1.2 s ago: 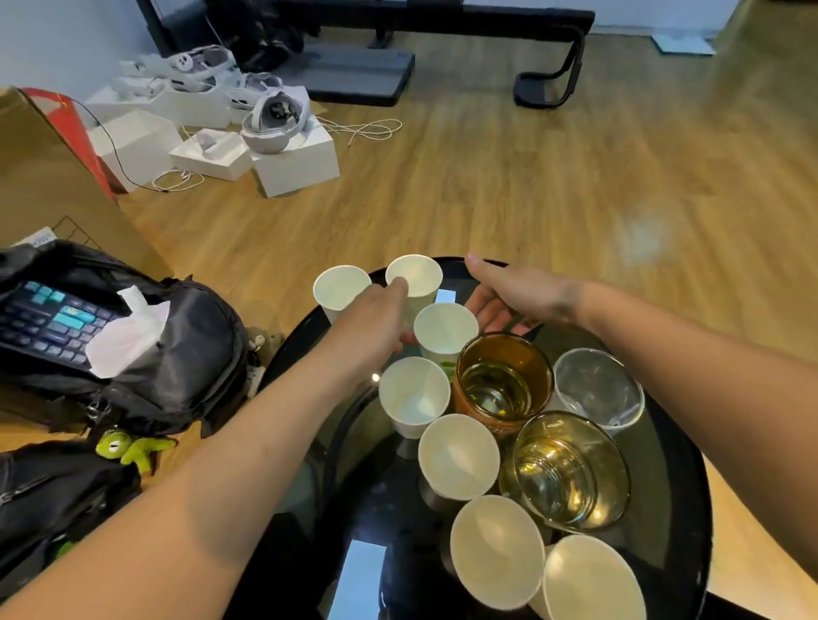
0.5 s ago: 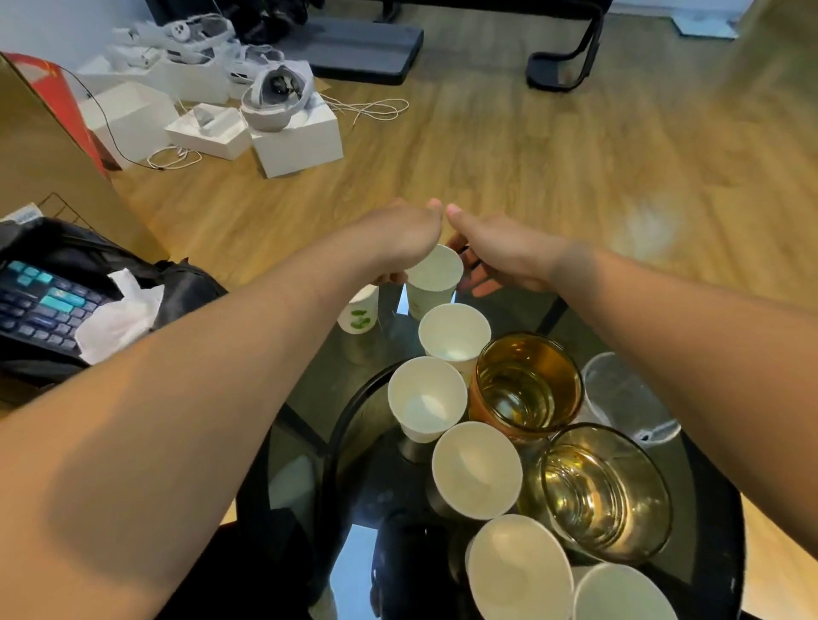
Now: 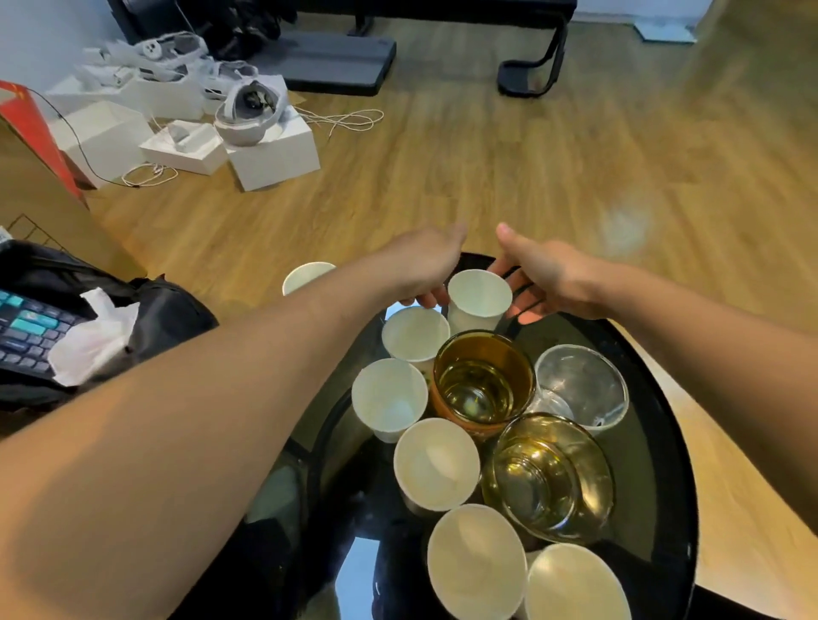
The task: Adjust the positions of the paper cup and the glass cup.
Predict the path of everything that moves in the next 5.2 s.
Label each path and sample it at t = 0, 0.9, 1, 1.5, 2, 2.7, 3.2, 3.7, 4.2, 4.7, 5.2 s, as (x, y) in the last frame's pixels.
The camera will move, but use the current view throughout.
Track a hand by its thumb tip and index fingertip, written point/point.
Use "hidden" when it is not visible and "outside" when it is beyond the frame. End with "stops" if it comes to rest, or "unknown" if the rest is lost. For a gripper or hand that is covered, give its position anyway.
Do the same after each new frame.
white paper cup with green print: (307, 277) (316, 299) (312, 282) (537, 273) (534, 328) stops
left hand: (463, 220)/(450, 258) (269, 257)/(290, 306) (268, 243)/(288, 285) (493, 189)/(503, 269) (481, 214)/(480, 289) (350, 280)/(382, 322) (360, 276)/(392, 315) (394, 306)/(397, 314) (381, 324)/(379, 321) (384, 295)/(383, 323) (364, 299)/(381, 341)
right hand: (497, 226)/(484, 284) (307, 228)/(331, 261) (304, 216)/(324, 248) (577, 197)/(558, 256) (558, 256)/(535, 322) (564, 262)/(540, 322) (560, 259)/(535, 315) (530, 272)/(524, 307) (536, 295)/(527, 310) (540, 283)/(531, 309) (544, 280)/(533, 310)

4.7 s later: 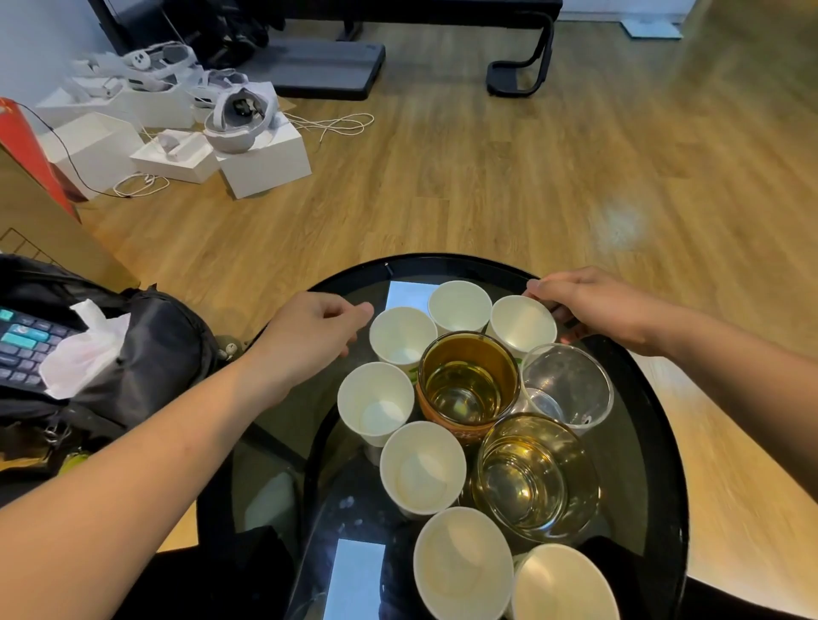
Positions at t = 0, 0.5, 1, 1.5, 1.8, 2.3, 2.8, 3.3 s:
left hand: (367, 299)/(368, 326) (348, 303)/(366, 344) (324, 325)/(343, 369) (327, 467)/(345, 496) (376, 544)/(396, 561) (387, 573)/(432, 601) (386, 574)/(425, 596) (359, 574)/(398, 582)
right hand: (524, 282)/(516, 308) (527, 279)/(518, 309) (578, 293)/(561, 331) (660, 517)/(622, 535) outside/(594, 528) outside/(580, 537) outside/(594, 515) outside/(613, 525)

